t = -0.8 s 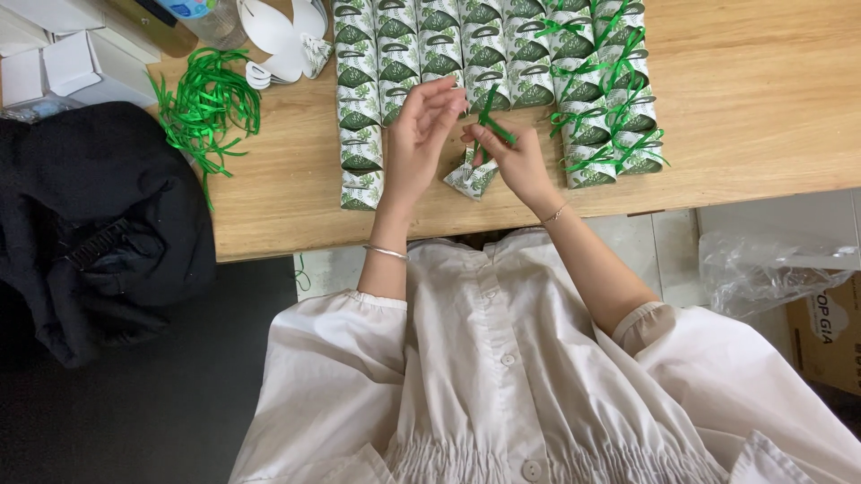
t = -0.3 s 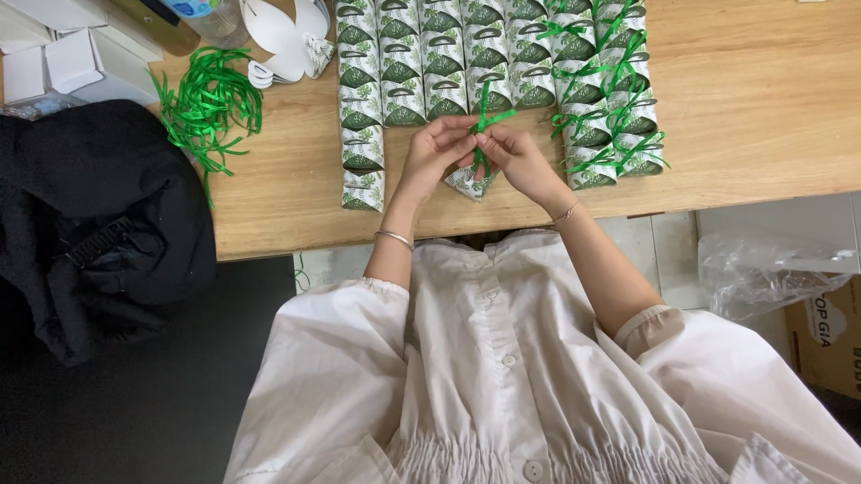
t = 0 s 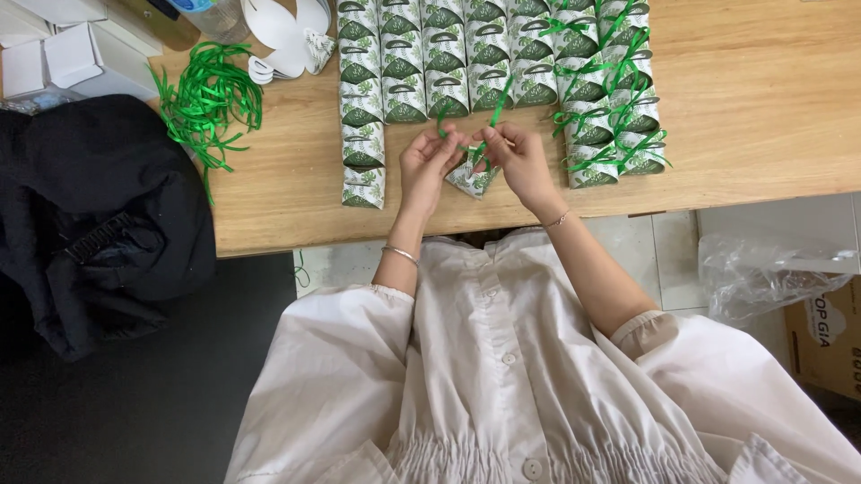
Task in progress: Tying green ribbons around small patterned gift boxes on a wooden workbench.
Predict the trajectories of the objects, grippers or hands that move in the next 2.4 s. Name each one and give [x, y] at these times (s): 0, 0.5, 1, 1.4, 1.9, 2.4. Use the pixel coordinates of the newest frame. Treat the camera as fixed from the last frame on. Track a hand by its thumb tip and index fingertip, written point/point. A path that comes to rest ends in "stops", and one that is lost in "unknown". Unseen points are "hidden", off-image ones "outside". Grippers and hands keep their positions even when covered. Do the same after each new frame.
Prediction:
green satin ribbon: [482, 144] [482, 150] [468, 174] [469, 199] [474, 194] [475, 184]
left hand: [452, 138]/[452, 129] [474, 177]/[476, 172] [470, 186]/[466, 183] [461, 193]/[461, 188] [463, 199]/[460, 194] [455, 191]/[460, 186]
right hand: [482, 137]/[471, 142] [477, 158]/[477, 147] [477, 184]/[474, 176] [473, 201]/[464, 194] [485, 192]/[482, 186] [491, 198]/[494, 188]

